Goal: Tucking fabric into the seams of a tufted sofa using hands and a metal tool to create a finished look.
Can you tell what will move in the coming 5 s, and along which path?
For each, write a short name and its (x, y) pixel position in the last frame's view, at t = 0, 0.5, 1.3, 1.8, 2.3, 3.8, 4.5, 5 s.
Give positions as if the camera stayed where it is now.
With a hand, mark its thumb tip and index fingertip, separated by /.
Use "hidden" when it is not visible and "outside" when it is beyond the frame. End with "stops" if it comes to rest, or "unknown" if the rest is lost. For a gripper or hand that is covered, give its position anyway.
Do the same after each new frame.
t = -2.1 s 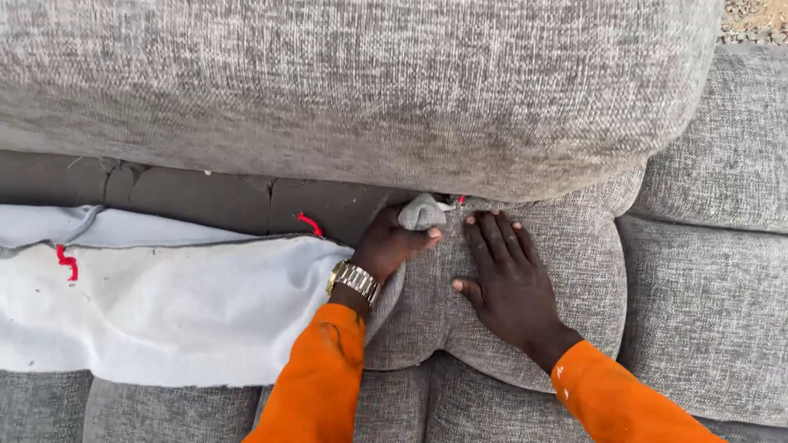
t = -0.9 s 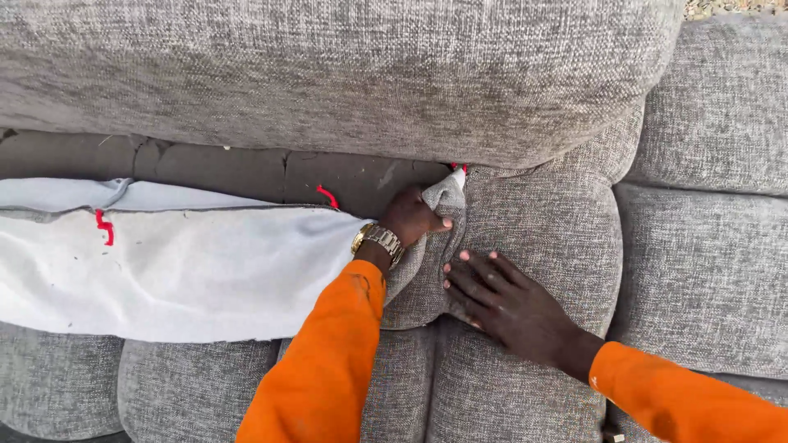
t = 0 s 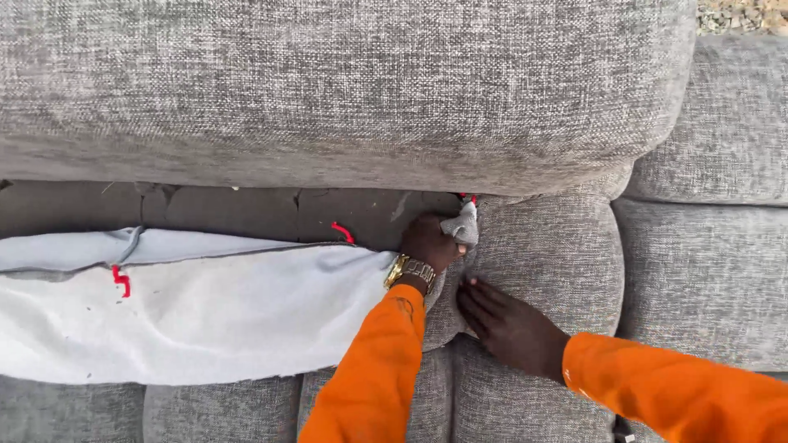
grey fabric flap with white backing: (246, 308) (244, 303) (241, 303) (237, 300) (239, 302) (244, 307) (238, 313) (230, 307)
left hand: (467, 249)/(464, 232) (472, 243)/(463, 236) (474, 229)/(457, 223) (466, 205)/(451, 202) (460, 190)/(453, 190) (444, 197)/(444, 208) (444, 198)/(435, 206) (420, 198)/(419, 216)
right hand: (474, 331)/(454, 303) (463, 347)/(462, 314) (466, 260)/(464, 251) (490, 301)/(467, 276) (491, 256)/(466, 233) (498, 262)/(483, 225) (458, 232)/(464, 212) (540, 282)/(592, 237)

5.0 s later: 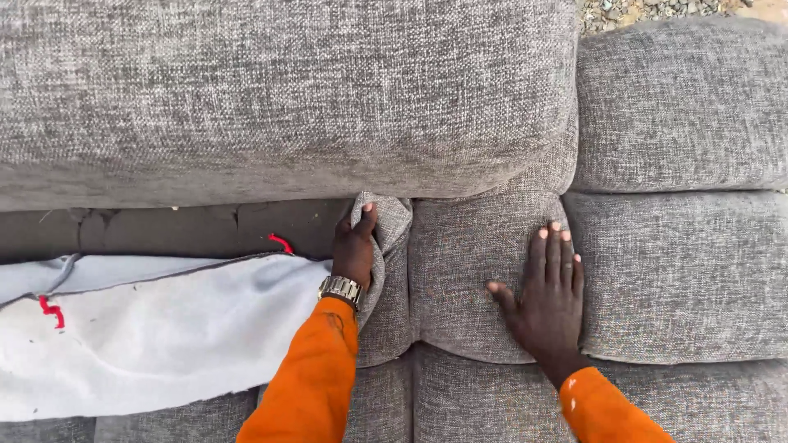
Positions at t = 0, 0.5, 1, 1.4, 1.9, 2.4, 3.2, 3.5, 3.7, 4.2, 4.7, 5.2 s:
grey fabric flap with white backing: (179, 330) (174, 327) (298, 302) stops
left hand: (364, 204)/(369, 223) (375, 215)/(348, 207) (429, 400)/(413, 365) (426, 382)/(413, 346) (415, 321)/(409, 302) (485, 407)/(447, 358) (520, 441)/(468, 404) outside/(466, 386) (514, 434)/(465, 372) (506, 428)/(450, 356) (494, 422)/(435, 349) unknown
right hand: (486, 284)/(539, 234) (417, 231)/(476, 196) (436, 323)/(440, 288) (424, 333)/(444, 292) (453, 349)/(475, 311) (565, 404)/(545, 367) (710, 437)/(703, 380) (639, 379)/(646, 377) (561, 393)/(564, 364) (694, 441)/(662, 382) (757, 402)/(738, 361) outside

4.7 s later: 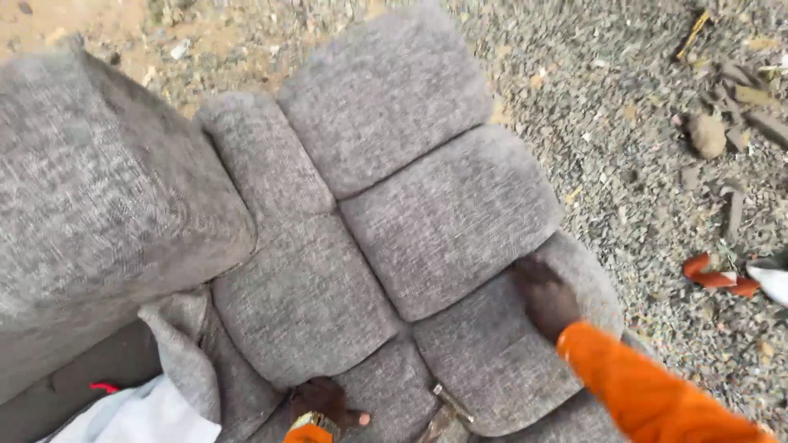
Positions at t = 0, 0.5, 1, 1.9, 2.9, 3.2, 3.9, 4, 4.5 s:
right hand: (538, 287)/(512, 264) (617, 297)/(593, 279) (551, 296)/(517, 268) (448, 343)/(439, 316) (574, 264)/(544, 247) (546, 259)/(538, 257) (489, 308)/(486, 282) (473, 331)/(465, 297) (401, 404)/(422, 349)

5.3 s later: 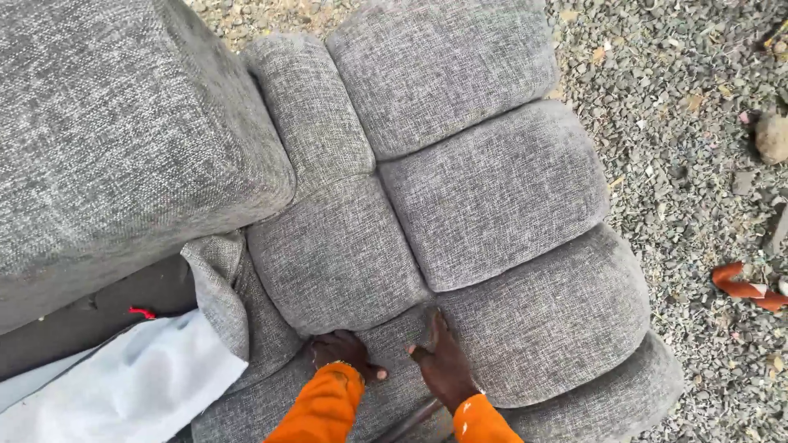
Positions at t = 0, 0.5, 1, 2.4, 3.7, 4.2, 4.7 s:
metal hammer: (415, 418) (415, 418) (415, 418) (415, 418) (489, 423) (573, 356) (573, 356)
left hand: (387, 375)/(336, 342) (386, 378)/(335, 337) (391, 376)/(340, 334) (387, 367)/(329, 343) (307, 362)/(306, 368) (372, 393)/(325, 387) outside
right hand: (407, 351)/(432, 305) (389, 342)/(420, 289) (412, 362)/(417, 309) (450, 427)/(462, 380) outside/(518, 442) outside/(480, 439) outside

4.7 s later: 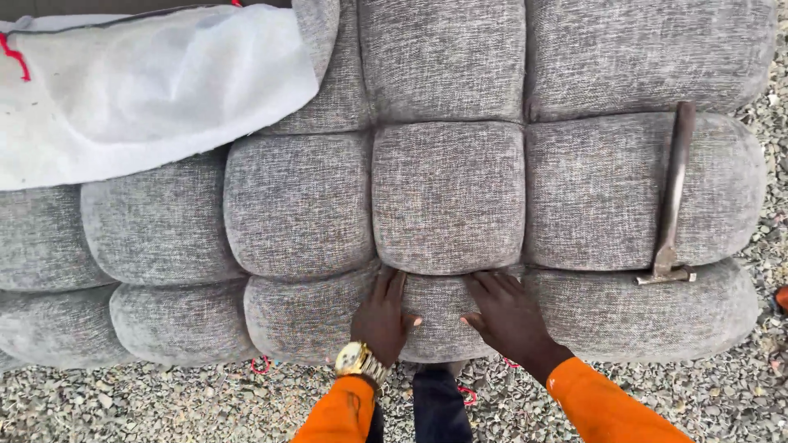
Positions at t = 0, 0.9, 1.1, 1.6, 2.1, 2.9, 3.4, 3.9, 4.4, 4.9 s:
left hand: (416, 315)/(399, 272) (350, 313)/(320, 284) (304, 322)/(285, 278) (301, 324)/(288, 281) (299, 319)/(285, 283) (299, 321)/(286, 283) (303, 321)/(289, 285) (302, 321)/(287, 285) (302, 319)/(289, 279) (299, 320)/(286, 277)
right hand: (464, 319)/(465, 279) (451, 323)/(456, 275) (359, 353)/(350, 297) (307, 329)/(294, 287) (306, 325)/(294, 285) (450, 326)/(469, 273) (465, 311)/(475, 279) (403, 328)/(397, 285) (369, 315)/(378, 269) (298, 334)/(294, 280)

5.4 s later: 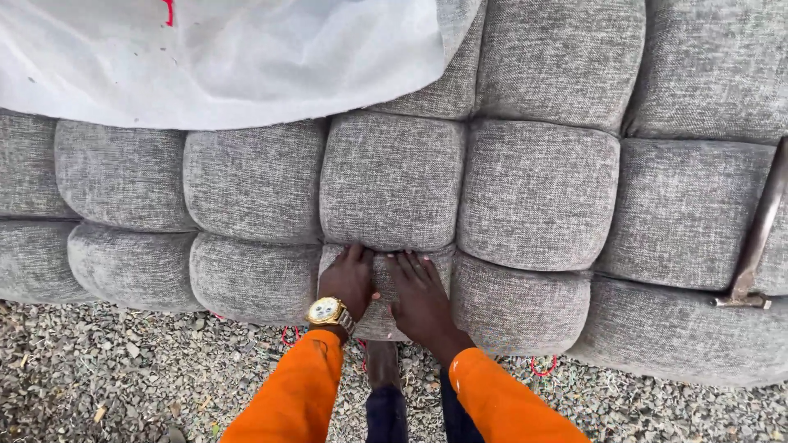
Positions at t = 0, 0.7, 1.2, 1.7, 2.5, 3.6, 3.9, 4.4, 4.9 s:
left hand: (374, 297)/(367, 255) (380, 296)/(368, 254) (381, 298)/(369, 254) (376, 295)/(368, 252) (562, 257)/(552, 204) (680, 223)/(656, 141) (702, 229)/(721, 138) (715, 228)/(725, 138) (748, 231)/(750, 140)
right hand: (391, 305)/(388, 257) (641, 332)/(663, 293) (631, 330)/(657, 292) (650, 348)/(690, 306) outside outside outside outside outside

